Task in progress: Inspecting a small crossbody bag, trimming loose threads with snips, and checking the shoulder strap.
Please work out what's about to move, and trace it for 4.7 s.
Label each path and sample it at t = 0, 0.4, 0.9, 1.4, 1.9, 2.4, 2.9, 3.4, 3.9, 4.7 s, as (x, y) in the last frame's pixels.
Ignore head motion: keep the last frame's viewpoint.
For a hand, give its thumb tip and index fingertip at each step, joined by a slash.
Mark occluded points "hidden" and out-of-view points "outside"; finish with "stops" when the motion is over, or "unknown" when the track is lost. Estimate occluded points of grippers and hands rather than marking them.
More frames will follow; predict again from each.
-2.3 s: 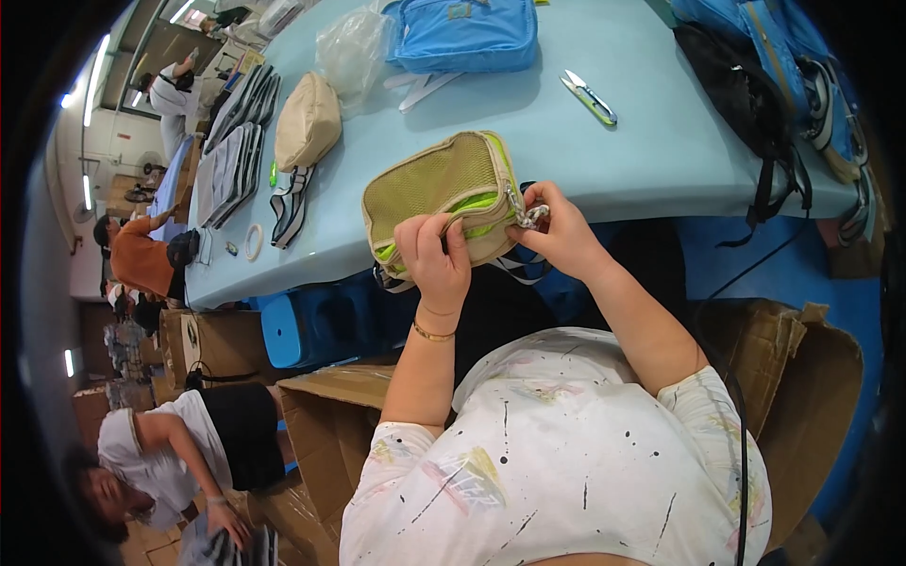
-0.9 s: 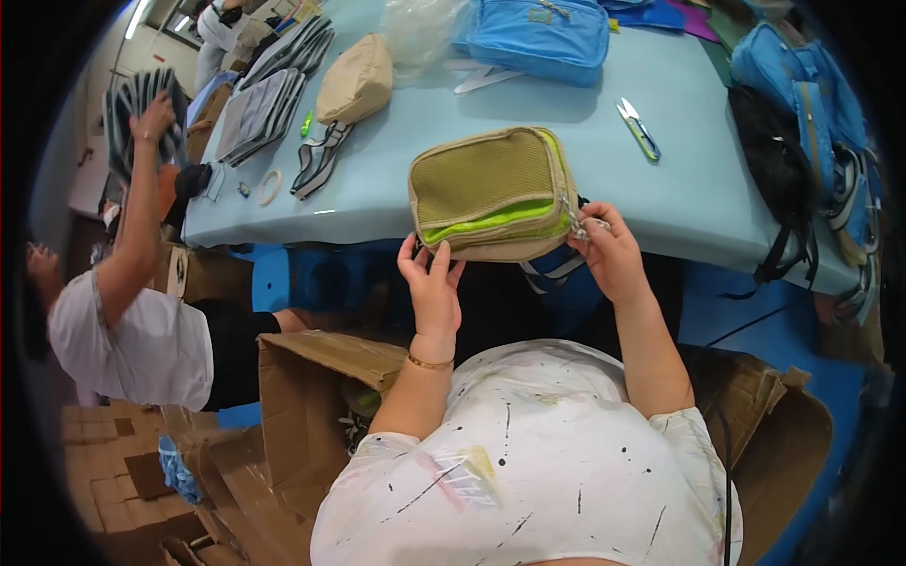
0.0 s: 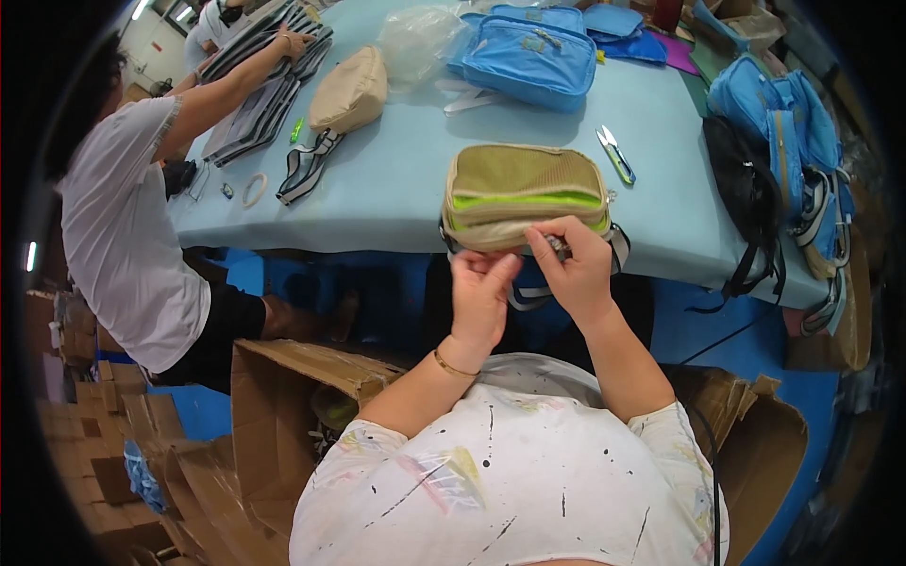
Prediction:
khaki and lime-green crossbody bag with striped strap: (525, 198) (532, 198) (545, 221) (552, 228) (558, 224) (555, 203) (553, 207) (558, 219) (558, 222) (543, 222)
left hand: (504, 258)/(480, 245) (544, 261)/(545, 231) (586, 274)/(569, 242) (558, 261)/(569, 243) (559, 247)/(584, 246) (567, 267)/(575, 259) (499, 249)/(457, 224) (503, 250)/(474, 208) (499, 266)/(477, 221) (509, 311)/(505, 307)
right hand: (534, 233)/(542, 230) (525, 257)/(536, 248) (459, 291)/(470, 290) (446, 326)/(444, 308) (552, 291)/(550, 279) (554, 256)/(565, 220) (543, 275)/(558, 243) (513, 253)/(513, 229) (517, 270)/(515, 234) (497, 252)/(498, 257)

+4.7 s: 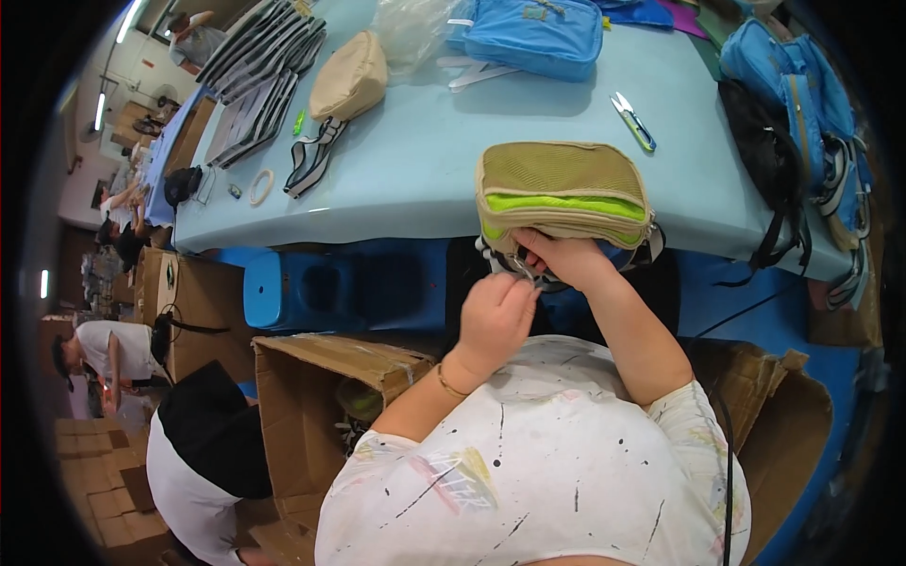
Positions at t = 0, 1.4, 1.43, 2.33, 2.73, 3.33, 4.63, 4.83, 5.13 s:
khaki and lime-green crossbody bag with striped strap: (562, 194) (567, 220) (566, 221) (579, 199) (557, 182) (541, 176) (669, 189) stops
left hand: (532, 290)/(527, 286) (511, 270)/(498, 241) (506, 264)/(496, 237) (512, 265)/(515, 252) (477, 204)/(494, 185) (514, 229)/(529, 221) (678, 257)/(677, 235) (690, 244)/(676, 229) (695, 253)/(675, 233)
right hand: (515, 228)/(517, 233) (535, 300)/(539, 277) (537, 302)/(541, 283) (583, 259)/(588, 253) (622, 264)/(628, 264) (568, 273)/(577, 270) (709, 226)/(686, 210) (724, 220)/(696, 209) (713, 230)/(689, 222)

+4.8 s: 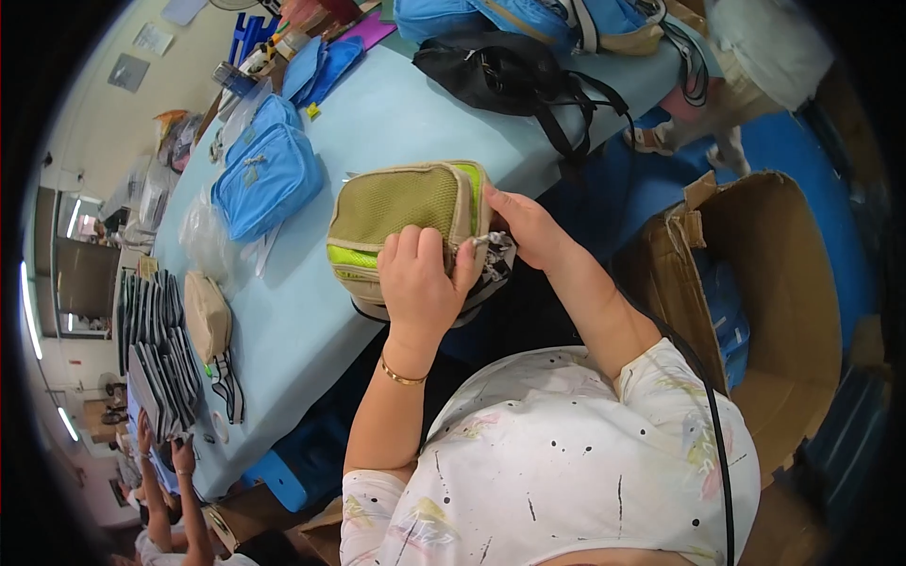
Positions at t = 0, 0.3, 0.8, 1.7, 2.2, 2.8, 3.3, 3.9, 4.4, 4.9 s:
khaki and lime-green crossbody bag with striped strap: (408, 221) (406, 222) (404, 243) (423, 244) (330, 231) (330, 81) (339, 115) (360, 133) (364, 130) (362, 114)
left hand: (468, 246)/(440, 253) (478, 248)/(443, 255) (470, 239)/(450, 218) (349, 261)/(317, 228) (266, 279)/(248, 248) (284, 111)/(266, 107) (299, 150)/(282, 149) (336, 178)/(318, 169) (343, 178)/(325, 165) (351, 163)/(318, 137)
right hand: (485, 189)/(460, 204) (488, 205)/(468, 218) (489, 215)/(472, 225) (470, 160)/(455, 158) (373, 103)/(339, 88) (379, 14)/(366, 10) (364, 63)/(348, 62) (364, 84)/(357, 87) (369, 83)/(365, 84) (370, 70)/(376, 70)

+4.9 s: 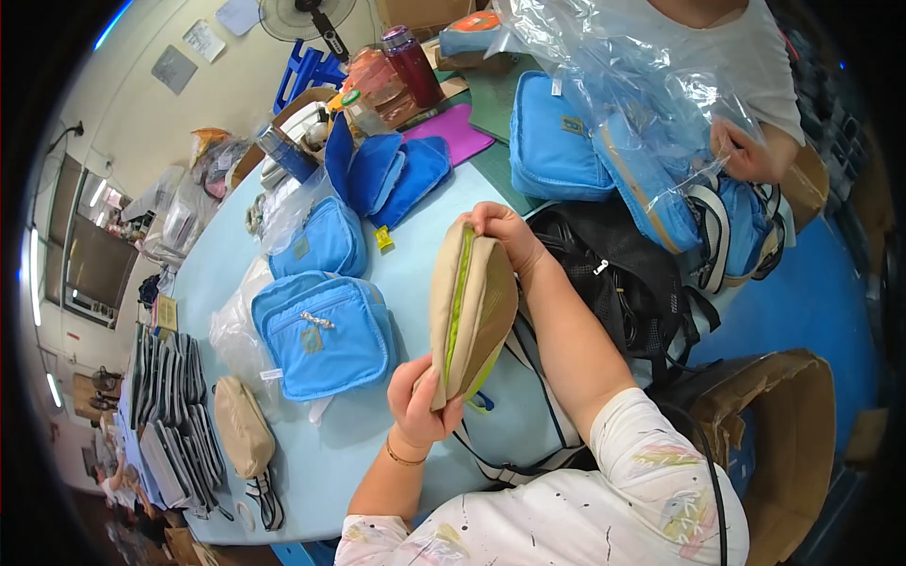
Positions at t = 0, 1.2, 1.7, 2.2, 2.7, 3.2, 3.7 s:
khaki and lime-green crossbody bag with striped strap: (471, 311) (478, 283) (473, 279) (473, 279) (481, 285) (484, 294) (474, 334)
left hand: (460, 388)/(430, 365) (422, 279)/(432, 292) (421, 287)/(422, 305) (426, 290)/(425, 304) (439, 292)/(433, 303) (445, 295)/(439, 304) (413, 369)/(407, 365)
right hand: (473, 223)/(483, 229) (468, 319)/(478, 295) (459, 330)/(469, 306) (460, 333)/(470, 306) (474, 325)/(478, 293) (512, 270)/(515, 242) (544, 220)/(505, 203)

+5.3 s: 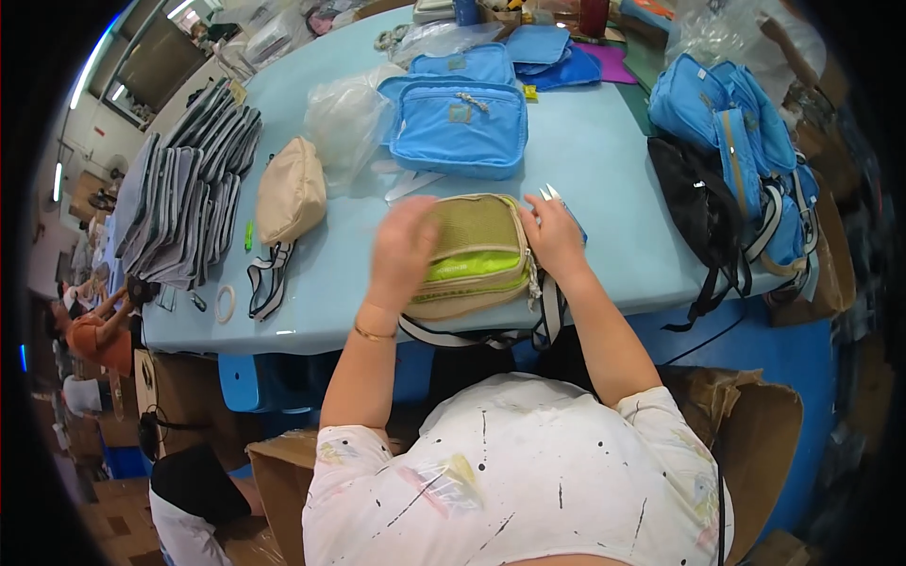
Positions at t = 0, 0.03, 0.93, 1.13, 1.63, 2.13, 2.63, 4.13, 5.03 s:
khaki and lime-green crossbody bag with striped strap: (467, 255) (467, 253) (466, 254) (468, 256) (468, 255) (473, 244) (479, 247) stops
left hand: (435, 232)/(433, 207) (459, 244)/(460, 214) (423, 215)/(416, 211) (418, 213)/(414, 212) (417, 209)/(415, 211) (405, 257)/(394, 261) (422, 270)/(406, 263) (434, 272)/(415, 275) (486, 249)/(490, 237)
right hand: (521, 210)/(527, 199) (525, 212)/(531, 198) (493, 200)/(495, 192) (486, 198)/(493, 197) (492, 187)/(500, 195) (509, 177)/(508, 189) (520, 183)/(519, 186) (571, 224)/(569, 210) (565, 256)/(568, 233)

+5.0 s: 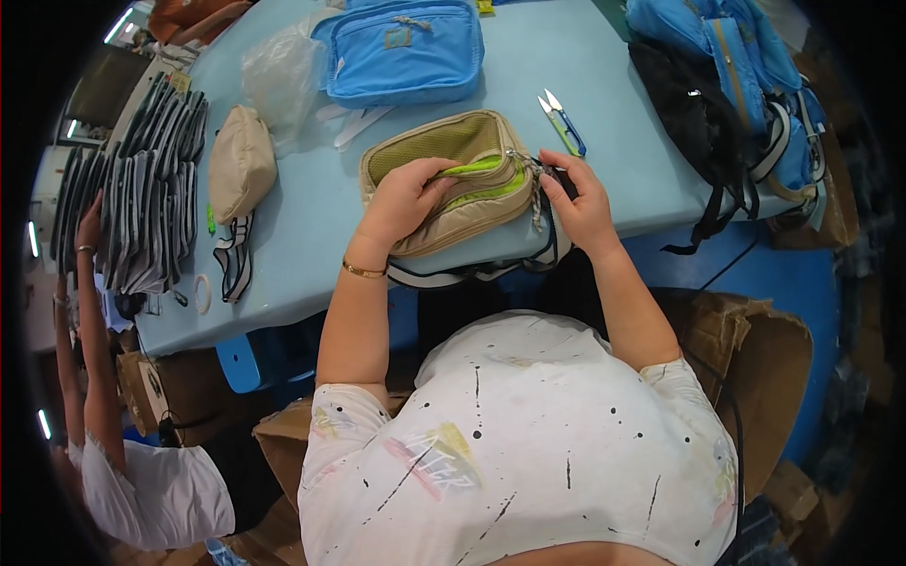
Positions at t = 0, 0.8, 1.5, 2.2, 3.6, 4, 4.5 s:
khaki and lime-green crossbody bag with striped strap: (450, 181) (448, 174) (447, 172) (404, 187) (438, 194) (434, 184) (432, 181)
left hand: (451, 181)/(454, 167) (458, 191)/(464, 172) (458, 203)/(454, 185) (385, 212)/(380, 195) (415, 229)/(402, 232) (404, 207)/(404, 219) (398, 204)/(401, 215)
right hand: (545, 179)/(545, 153) (528, 144)/(536, 149) (550, 141)/(548, 143) (525, 197)/(531, 191) (447, 292)/(419, 287) (462, 280)/(436, 276) (472, 276)/(446, 271)

